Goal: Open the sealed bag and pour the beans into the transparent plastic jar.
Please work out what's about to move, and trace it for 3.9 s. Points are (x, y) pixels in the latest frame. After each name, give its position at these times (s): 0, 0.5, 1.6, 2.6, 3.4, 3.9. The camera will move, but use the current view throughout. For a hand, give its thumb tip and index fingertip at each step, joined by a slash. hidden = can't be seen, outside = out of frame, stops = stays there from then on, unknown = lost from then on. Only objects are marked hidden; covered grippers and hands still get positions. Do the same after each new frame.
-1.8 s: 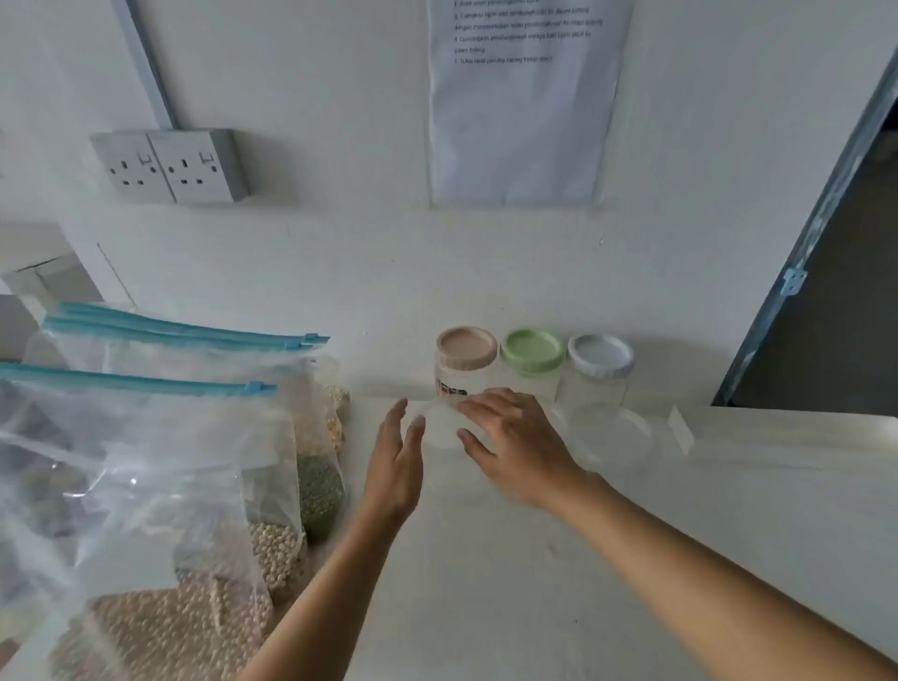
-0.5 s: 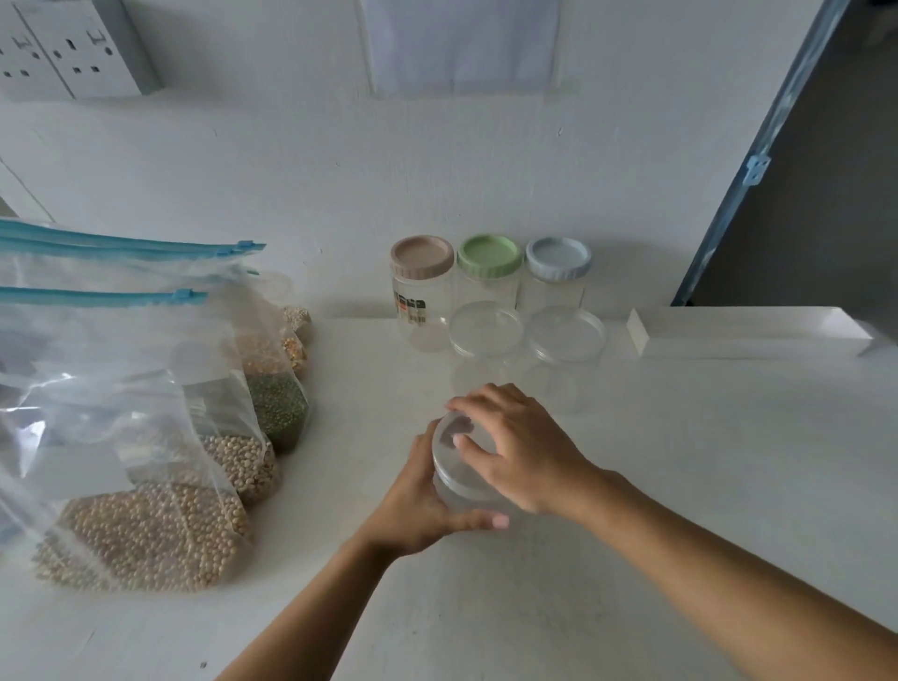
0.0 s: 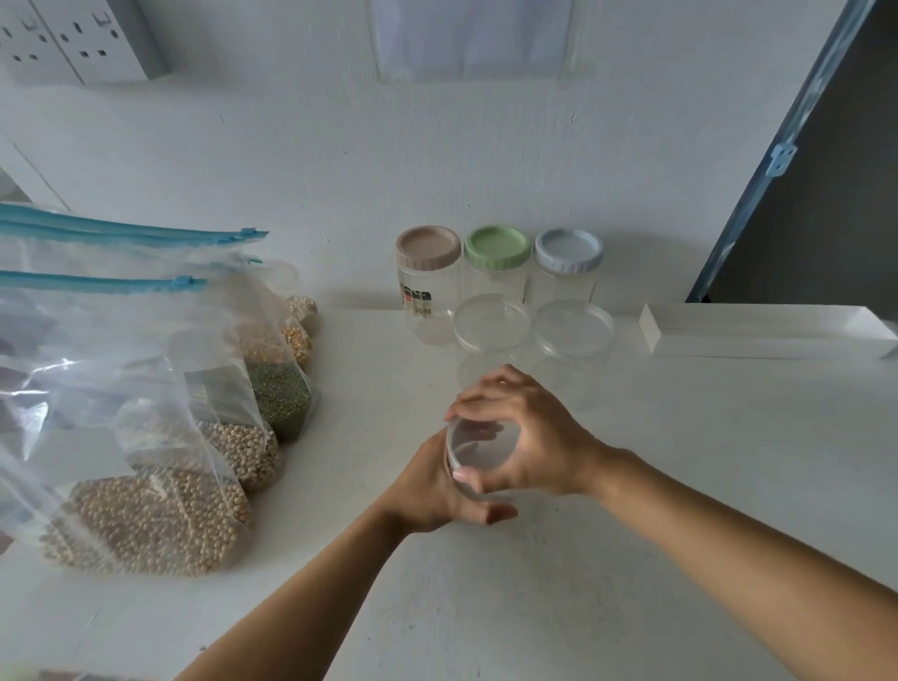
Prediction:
transparent plastic jar: (483, 480) (493, 477) (503, 466) (588, 454) (601, 459) (601, 459)
clear round jar lid: (487, 445) (498, 447) (509, 428) (666, 451) (658, 485) (658, 485)
left hand: (512, 500)/(488, 418) (510, 495)/(503, 413) (520, 491)/(514, 413) (588, 503)/(556, 411) (518, 431)/(521, 404) (172, 358)/(190, 355)
right hand: (454, 469)/(446, 417) (491, 482)/(444, 434) (462, 466)/(477, 384) (668, 432)/(664, 411) (651, 360)/(640, 369) (255, 321)/(258, 341)

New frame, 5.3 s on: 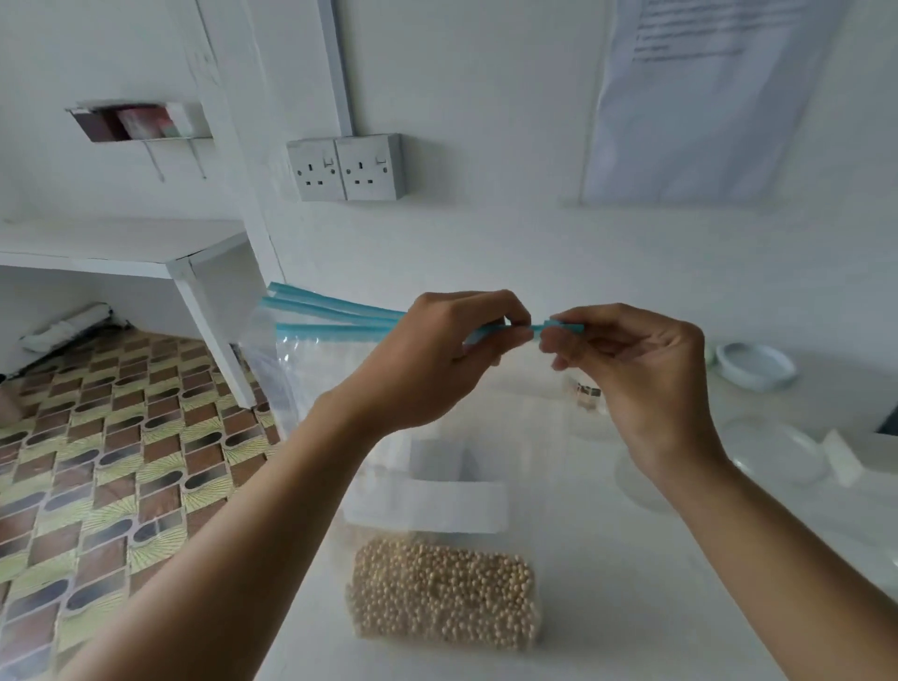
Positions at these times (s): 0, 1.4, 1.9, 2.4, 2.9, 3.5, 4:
zip bag of tan soybeans: (435, 484) (555, 491) (545, 485) (545, 490) (540, 487) (559, 504) (548, 496)
left hand: (525, 328)/(519, 332) (540, 349)/(530, 346) (455, 371)/(455, 369) (546, 360)/(528, 348) (574, 338)/(568, 353) (633, 380)/(648, 414) (643, 406)/(622, 420)
right hand: (548, 340)/(554, 318) (769, 341)/(783, 348) (750, 336)/(755, 344) (641, 358)/(640, 326) (613, 328)/(612, 319) (648, 342)/(641, 380) (623, 371)/(612, 389)

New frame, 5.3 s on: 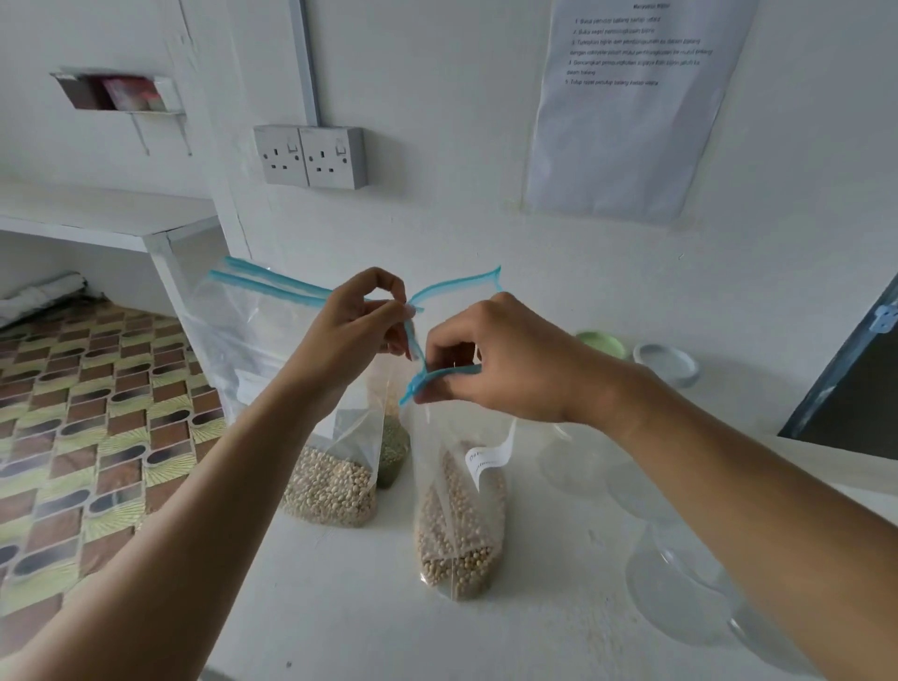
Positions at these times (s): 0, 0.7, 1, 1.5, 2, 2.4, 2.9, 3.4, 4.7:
zip bag of tan soybeans: (460, 456) (476, 445) (482, 423) (473, 411) (478, 427) (487, 439) (485, 436) (487, 435) (582, 436)
left hand: (407, 309)/(405, 309) (469, 536)/(441, 540) (435, 485)/(437, 499) (384, 382)/(393, 394) (396, 429)/(402, 417) (392, 473)/(391, 410) (366, 464)/(359, 461) (366, 486)/(362, 483) (398, 324)/(404, 329)
right hand: (413, 401)/(434, 389) (442, 349)/(460, 340) (493, 293)/(512, 301) (545, 235)/(560, 260) (567, 285)/(581, 312) (572, 293)/(590, 324) (581, 301)/(601, 332) (577, 294)/(591, 322) (803, 333)/(784, 351)

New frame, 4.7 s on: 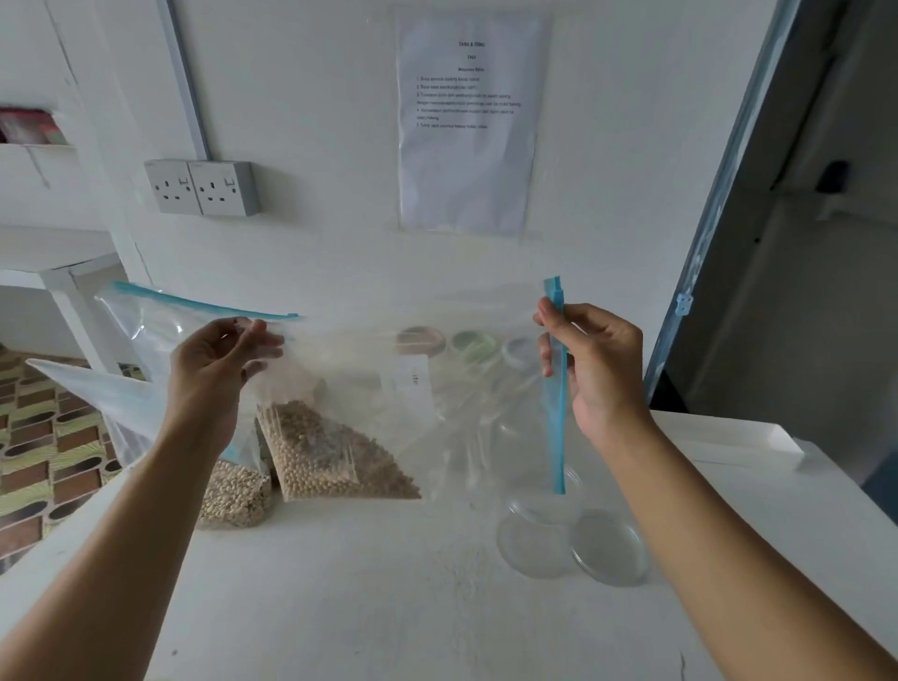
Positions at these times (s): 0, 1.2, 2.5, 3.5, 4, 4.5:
zip bag of tan soybeans: (407, 400) (424, 381) (436, 368) (442, 373) stops
left hand: (257, 323)/(263, 328) (303, 262)/(305, 269) (330, 222)/(330, 229) (347, 219)/(351, 227) (339, 227)/(342, 237) (344, 218)/(346, 226)
right hand: (541, 305)/(537, 320) (601, 314)/(595, 341) (615, 325)/(602, 351) (616, 360)/(616, 366) (611, 358)/(609, 366) (615, 351)/(611, 361)

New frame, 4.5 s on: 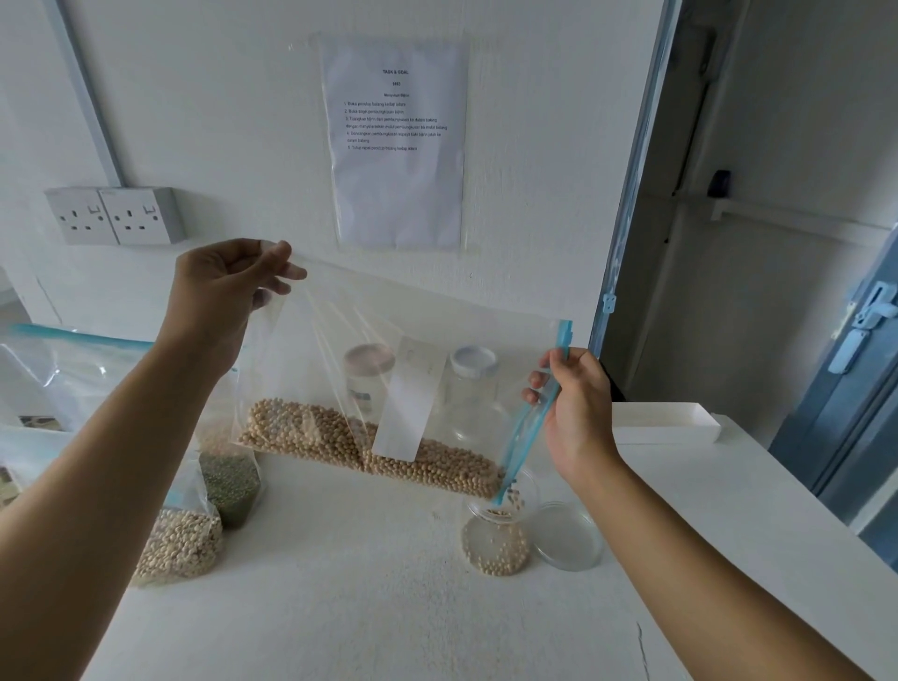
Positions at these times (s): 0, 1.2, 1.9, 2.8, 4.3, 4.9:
zip bag of tan soybeans: (396, 386) (397, 380) (399, 379) (401, 378) (403, 378) (410, 373)
left hand: (282, 244)/(285, 251) (290, 237)/(294, 244) (297, 230)/(300, 238) (300, 225)/(304, 233) (306, 223)/(312, 233) (328, 207)/(330, 219)

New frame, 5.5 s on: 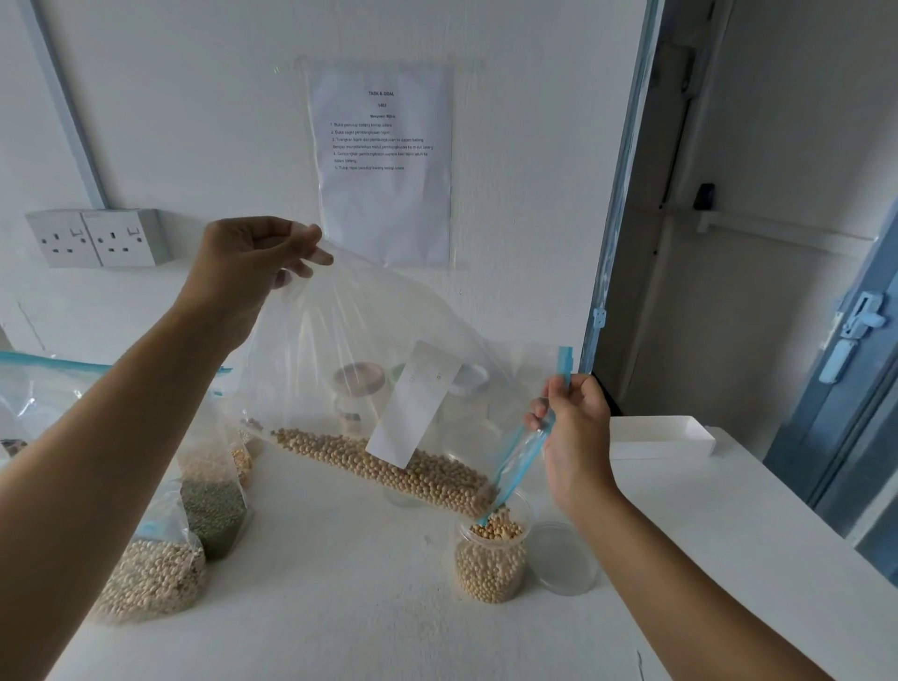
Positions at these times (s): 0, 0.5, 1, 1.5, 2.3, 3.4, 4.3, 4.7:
zip bag of tan soybeans: (398, 393) (398, 392) (397, 391) (403, 392) (408, 390) (420, 385) (418, 398) (413, 395)
left hand: (315, 227)/(315, 238) (315, 226)/(316, 238) (315, 223)/(315, 235) (330, 221)/(329, 236) (344, 215)/(342, 228) (384, 209)/(378, 222) (351, 279)/(359, 249) (344, 283)/(333, 308)
right hand: (550, 381)/(553, 393) (551, 379)/(550, 393) (551, 379)/(550, 392) (557, 382)/(555, 397) (561, 386)/(561, 401) (573, 394)/(568, 406) stops

